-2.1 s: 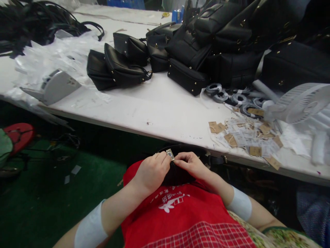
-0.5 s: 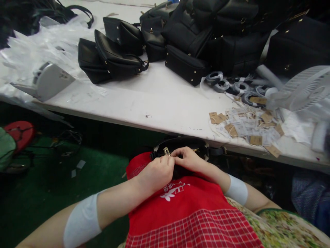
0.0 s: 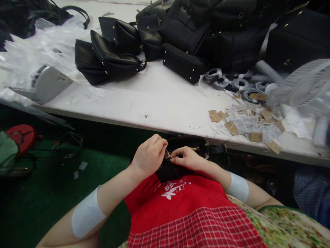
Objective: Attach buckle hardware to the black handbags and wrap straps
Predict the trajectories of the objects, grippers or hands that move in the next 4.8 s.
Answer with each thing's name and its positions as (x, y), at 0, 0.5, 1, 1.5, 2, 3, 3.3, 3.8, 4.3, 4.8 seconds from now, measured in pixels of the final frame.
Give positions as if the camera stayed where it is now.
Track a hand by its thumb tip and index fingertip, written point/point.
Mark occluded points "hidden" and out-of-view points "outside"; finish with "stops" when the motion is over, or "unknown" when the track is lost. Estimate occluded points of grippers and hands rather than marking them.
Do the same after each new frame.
black handbag with gold clasp: (179, 160) (179, 159) (180, 159) (178, 159) (179, 156) (179, 154) (179, 154) stops
small crumpled wad of plastic film: hidden hidden (151, 149) (151, 149) (152, 149) (151, 153) (153, 153) (154, 152) (155, 154) (155, 155)
left hand: (165, 146)/(166, 148) (165, 158)/(166, 159) (164, 149)/(162, 151) (163, 148)/(162, 151) (164, 147)/(163, 152) (161, 147)/(164, 148) (160, 148)/(162, 152) (160, 147)/(163, 148) (160, 147)/(162, 148) (159, 149)/(161, 150)

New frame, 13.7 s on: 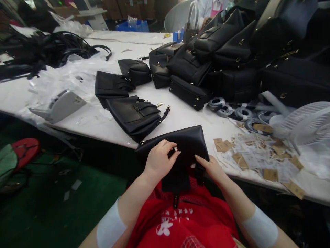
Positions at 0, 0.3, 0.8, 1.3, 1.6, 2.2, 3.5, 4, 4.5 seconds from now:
black handbag with gold clasp: (178, 153) (179, 150) (184, 152) (184, 153) (185, 153) (184, 152) (178, 151) (172, 158) (189, 172)
small crumpled wad of plastic film: hidden hidden hidden hidden hidden hidden (159, 153) (108, 169) (107, 182)
left hand: (177, 151)/(177, 147) (175, 150)/(176, 151) (176, 153)/(174, 153) (174, 153)/(173, 153) (178, 152)/(176, 152) (176, 154)/(172, 156) (168, 158)/(165, 159) (121, 163)/(117, 168) (115, 177)/(115, 173)
right hand: (195, 156)/(193, 161) (195, 156)/(194, 162) (196, 155)/(194, 161) (195, 155)/(194, 162) (194, 155)/(193, 162) (196, 155)/(194, 161) (195, 153)/(194, 159) (197, 160)/(196, 160) (218, 174)/(211, 161)

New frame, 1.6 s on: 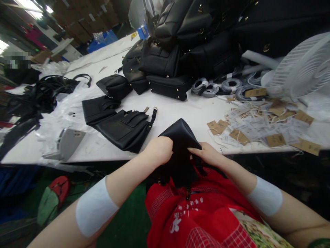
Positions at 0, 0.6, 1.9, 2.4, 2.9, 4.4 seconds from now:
black handbag with gold clasp: (178, 150) (177, 150) (173, 150) (167, 159) (183, 169) (183, 172)
small crumpled wad of plastic film: hidden hidden (149, 161) (105, 191) (113, 201) hidden
left hand: (171, 152)/(169, 152) (167, 155)/(164, 158) (158, 162)/(157, 164) (114, 183)/(114, 187) (117, 195)/(119, 190) (164, 170)/(165, 182)
right hand: (188, 149)/(190, 155) (189, 148)/(191, 154) (188, 146)/(191, 152) (189, 155)/(191, 153) (209, 162)/(197, 153) (202, 180)/(198, 157)

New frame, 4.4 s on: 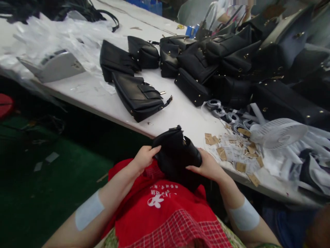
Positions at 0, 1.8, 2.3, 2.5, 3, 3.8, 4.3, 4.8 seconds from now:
black handbag with gold clasp: (137, 96) (138, 100) (152, 111) (165, 121) (175, 122) (175, 127) (176, 129) (176, 130)
right hand: (188, 167)/(190, 151) (158, 108)/(161, 100) (152, 133)/(155, 127) (167, 146)/(172, 136) (181, 144)/(182, 140) (183, 149)/(184, 141) stops

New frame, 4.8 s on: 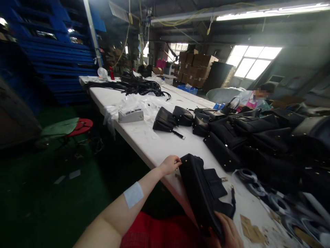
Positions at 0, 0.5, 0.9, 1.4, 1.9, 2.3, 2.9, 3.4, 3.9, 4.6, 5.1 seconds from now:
black handbag with gold clasp: (203, 193) (200, 189) (201, 190) (209, 213) (194, 223) outside outside outside outside outside outside
small crumpled wad of plastic film: hidden hidden (168, 176) (175, 183) (155, 216) (160, 225) (169, 229) (178, 232) (176, 234) (176, 234) (173, 237)
left hand: (182, 164)/(181, 165) (176, 171)/(172, 173) (177, 178)/(170, 180) (182, 186)/(184, 181) (163, 223)/(163, 224) (168, 230)/(169, 231) (187, 228)/(187, 240) (189, 242)/(192, 243) (184, 241)/(183, 246) (188, 242)/(185, 246) outside
right hand: (211, 228)/(213, 214) (210, 227)/(214, 212) outside/(211, 223) outside (217, 202)/(221, 214) outside outside outside outside outside outside

